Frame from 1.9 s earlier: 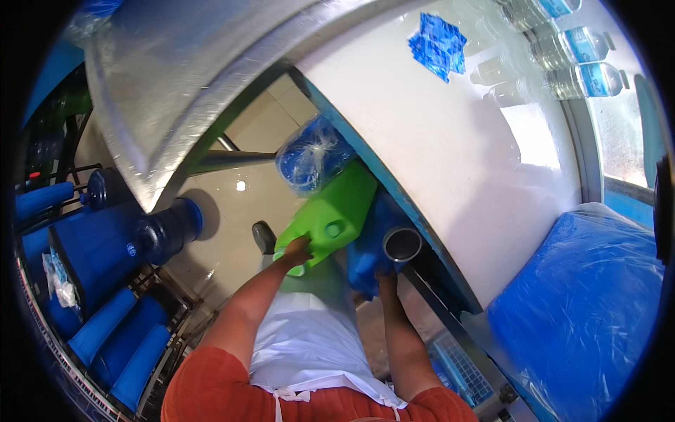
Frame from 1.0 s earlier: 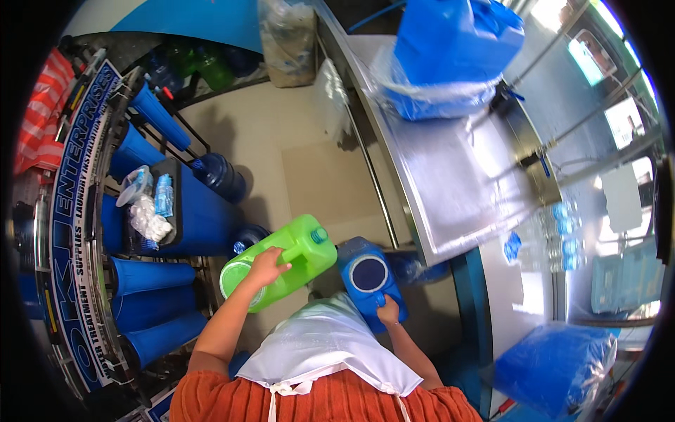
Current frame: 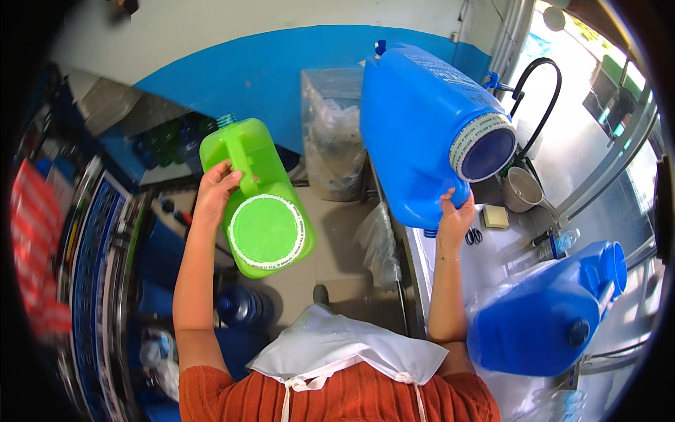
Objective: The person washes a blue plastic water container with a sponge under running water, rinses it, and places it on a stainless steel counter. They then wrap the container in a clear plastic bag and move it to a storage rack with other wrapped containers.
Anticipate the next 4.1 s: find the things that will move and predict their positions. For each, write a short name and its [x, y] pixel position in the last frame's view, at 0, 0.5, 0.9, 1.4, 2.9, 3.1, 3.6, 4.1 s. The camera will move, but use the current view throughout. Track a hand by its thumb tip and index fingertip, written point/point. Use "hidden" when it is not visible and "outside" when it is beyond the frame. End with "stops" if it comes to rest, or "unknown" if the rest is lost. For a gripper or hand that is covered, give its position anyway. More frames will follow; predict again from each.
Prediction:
green plastic water container: [256, 197] [358, 80] [414, 82] [445, 90] [444, 70] stops
blue plastic water container: [427, 132] [447, 150] [445, 165] [450, 149] [435, 140] [438, 139] [442, 149] [444, 151]
large dark blue lid with white rim: [485, 150] [470, 141] [469, 150] [477, 140] [458, 130] [462, 130] [474, 138] [480, 144]
small dark blue screw cap: [430, 231] [435, 216] [437, 208] [424, 166] [395, 130] [399, 132] [410, 143] [414, 146]
green dish soap bottle: hidden [504, 142] [504, 142] hidden [511, 158] [507, 150] [471, 105] [467, 109]
left hand: [239, 172]/[245, 161] [344, 31]/[354, 33] [413, 31]/[417, 33] [448, 41]/[447, 46] [435, 133]/[438, 132] [441, 133]/[442, 133] [453, 138]/[455, 142] [460, 144]/[461, 147]
right hand: [444, 197]/[449, 189] [457, 177]/[460, 174] [449, 178]/[453, 177] [450, 152]/[452, 154] [506, 161]/[517, 163] [502, 160]/[515, 162] [472, 135]/[465, 123] [467, 139]/[462, 126]

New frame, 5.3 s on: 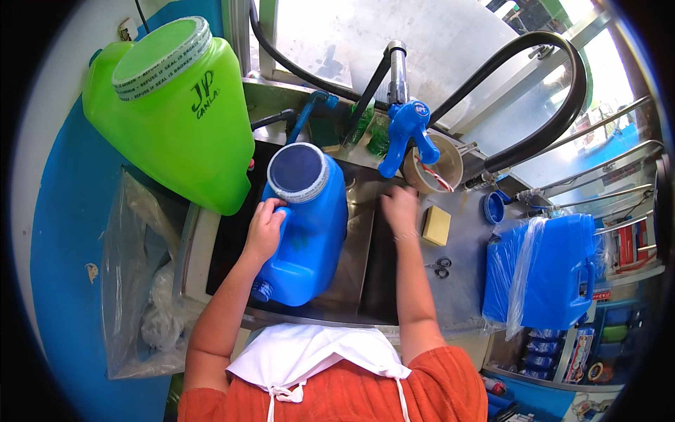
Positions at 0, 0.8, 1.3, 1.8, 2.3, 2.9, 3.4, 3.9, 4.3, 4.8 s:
blue plastic water container: [304, 232] [332, 235] [329, 236] [312, 230] [305, 227] [304, 235] [319, 241] [296, 219] stops
large dark blue lid with white rim: [296, 171] [390, 188] [386, 189] [342, 164] [320, 155] [342, 157] [385, 205] [296, 151] stops
small dark blue screw cap: [262, 290] [289, 237] hidden hidden hidden hidden hidden [251, 258] hidden hidden
yellow sponge: [436, 226] [322, 211] [327, 215] [331, 218] [335, 222] [314, 174] [317, 203] [320, 228] [306, 273] [325, 266]
blue faucet lever: [421, 137] [419, 128] [440, 129] stops
left hand: [281, 211]/[283, 205] [420, 168]/[421, 112] [362, 192]/[335, 153] [326, 202]/[306, 179] [306, 194]/[291, 189] [319, 205]/[304, 201] [342, 223]/[324, 214] [286, 182]/[273, 186] [278, 183]/[265, 186] [274, 183]/[261, 189]
right hand: [388, 199]/[393, 198] [329, 237]/[321, 215] [317, 249]/[311, 225] [314, 244]/[299, 220] [334, 237]/[327, 218] [318, 184]/[315, 176] [339, 198]/[337, 192] [311, 245]/[322, 214] [289, 289]/[312, 259] [311, 263]/[327, 263]

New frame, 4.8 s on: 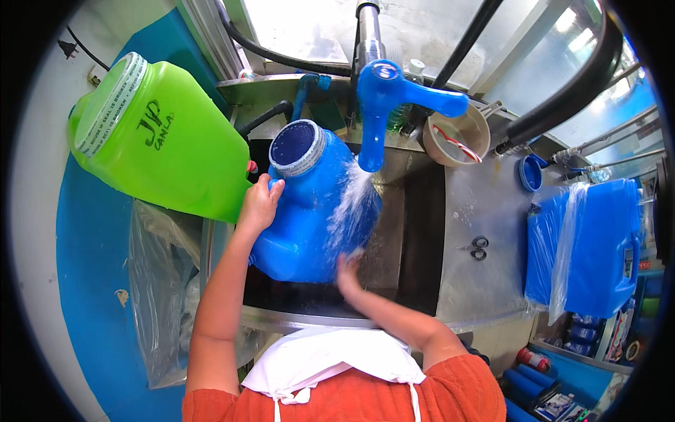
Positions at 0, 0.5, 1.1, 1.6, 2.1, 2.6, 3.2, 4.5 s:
blue plastic water container: [314, 211] [324, 232] [333, 237] [306, 214] [306, 212] [309, 232] [306, 241] [340, 251]
large dark blue lid with white rim: [295, 146] [347, 173] [307, 288] [247, 239] [251, 239] [263, 255] [240, 274] [391, 214]
small dark blue screw cap: hidden hidden hidden [306, 135] [306, 133] [320, 166] [339, 210] hidden
yellow sponge: [353, 256] [392, 193] [371, 223] [336, 226] [363, 167] [319, 154] hidden [380, 187]
left hand: [281, 181]/[271, 189] [323, 218]/[306, 214] [349, 201]/[339, 161] [295, 158]/[284, 161] [295, 158]/[283, 160] [326, 181]/[312, 174] [314, 243]/[301, 223] [352, 242]/[332, 230]
right hand: [340, 254]/[358, 251] [388, 194]/[384, 192] [337, 246]/[329, 220] [342, 231]/[345, 213] [360, 196]/[365, 176] [326, 176]/[325, 160] [345, 177]/[338, 184] [368, 169]/[372, 167]

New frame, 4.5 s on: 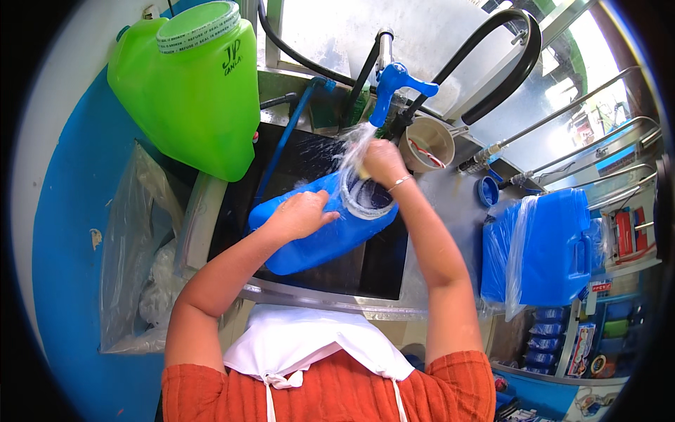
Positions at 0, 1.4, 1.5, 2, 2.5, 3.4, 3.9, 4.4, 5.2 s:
blue plastic water container: [322, 222] [314, 222] [313, 222] [312, 220] [306, 223] [269, 208] stops
large dark blue lid with white rim: [369, 194] [349, 190] [345, 183] [335, 182] [337, 165] [339, 214] [340, 189] [337, 192] [323, 194]
yellow sponge: [364, 169] hidden hidden hidden hidden [455, 223] stops
red and white toothbrush: [426, 153] [426, 153] [426, 153] [426, 153] [426, 153] [426, 153] [402, 145] [329, 225] [345, 196]
left hand: [334, 214]/[317, 203] [321, 205]/[310, 191] [324, 201]/[313, 186] [310, 200]/[298, 189] [302, 217]/[293, 203] [305, 182]/[349, 192] [312, 167]/[337, 170] [319, 175]/[336, 178] [312, 172]/[328, 176]
right hand: [353, 158]/[356, 159] [313, 167]/[324, 176] [312, 165]/[325, 171] [333, 199]/[306, 163] [361, 182]/[327, 162] [369, 176]/[372, 176] [410, 169]/[409, 161] [343, 238]/[336, 236] [364, 203]/[356, 196]

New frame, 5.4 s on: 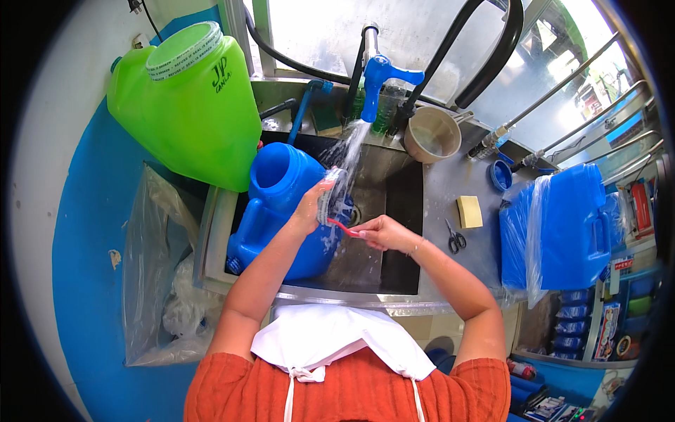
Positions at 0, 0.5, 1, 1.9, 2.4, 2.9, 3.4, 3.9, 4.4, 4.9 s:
blue plastic water container: [282, 214] [282, 214] [282, 214] [298, 211] [323, 204] [328, 217] [319, 211] [291, 209] [289, 213] [287, 213]
large dark blue lid with white rim: [331, 196] [332, 195] [342, 211] [474, 176] [482, 181] stops
small dark blue screw cap: [234, 265] [234, 265] [234, 265] hidden hidden [259, 200] [283, 171] [307, 144] [317, 166] [315, 165]
yellow sponge: [469, 211] [469, 211] [469, 211] [469, 211] [389, 188] [359, 188] hidden hidden hidden hidden
red and white toothbrush: [348, 230] [350, 213] [438, 129] [433, 141] stops
left hand: [326, 179]/[340, 178] [328, 179]/[342, 178] [313, 187]/[358, 189] [276, 205]/[266, 207] [332, 197]/[317, 187] [327, 221]/[324, 203] [342, 175]/[333, 150] [293, 175]/[283, 172] [299, 197]/[290, 187] [298, 197]/[289, 185]
right hand: [359, 237]/[349, 233] [365, 220]/[355, 209] [443, 139]/[444, 132] [468, 188]/[477, 176] [382, 207]/[388, 188] [364, 197]/[360, 191] [330, 211]/[321, 189] [351, 188]/[349, 181] [328, 159]/[316, 162] [345, 217]/[340, 219]

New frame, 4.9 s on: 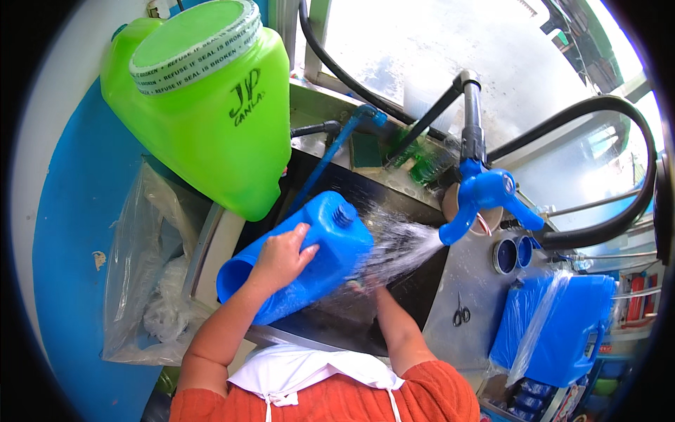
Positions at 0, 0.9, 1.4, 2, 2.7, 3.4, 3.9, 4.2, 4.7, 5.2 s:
blue plastic water container: [298, 256] [304, 288] [299, 289] [299, 289] [311, 288] [326, 299] [309, 294] [304, 295] [302, 309] [335, 353]
small dark blue screw cap: [344, 215] [352, 258] [358, 292] [373, 295] [391, 294] [422, 279] [379, 269] [374, 267] [370, 275] [355, 287]
blue faucet lever: [520, 209] [520, 209] [520, 209] [520, 209] [520, 209] [520, 209] [520, 209] [520, 209] [520, 209] [496, 251]
left hand: [317, 248]/[308, 229] [340, 281]/[338, 258] [336, 267]/[330, 245] [337, 272]/[336, 250] [334, 277]/[333, 255] [338, 277]/[336, 255] [327, 264]/[323, 243] [327, 256]/[319, 235] [354, 246]/[351, 221] [379, 242]/[397, 241]
right hand: [356, 255]/[350, 255] [368, 247]/[385, 242] [371, 228]/[373, 221] [379, 267]/[377, 250] [385, 240]/[381, 219] [398, 244]/[393, 219] [360, 240]/[372, 229] [359, 240]/[368, 217] [398, 206]/[379, 211] [403, 296]/[469, 260]

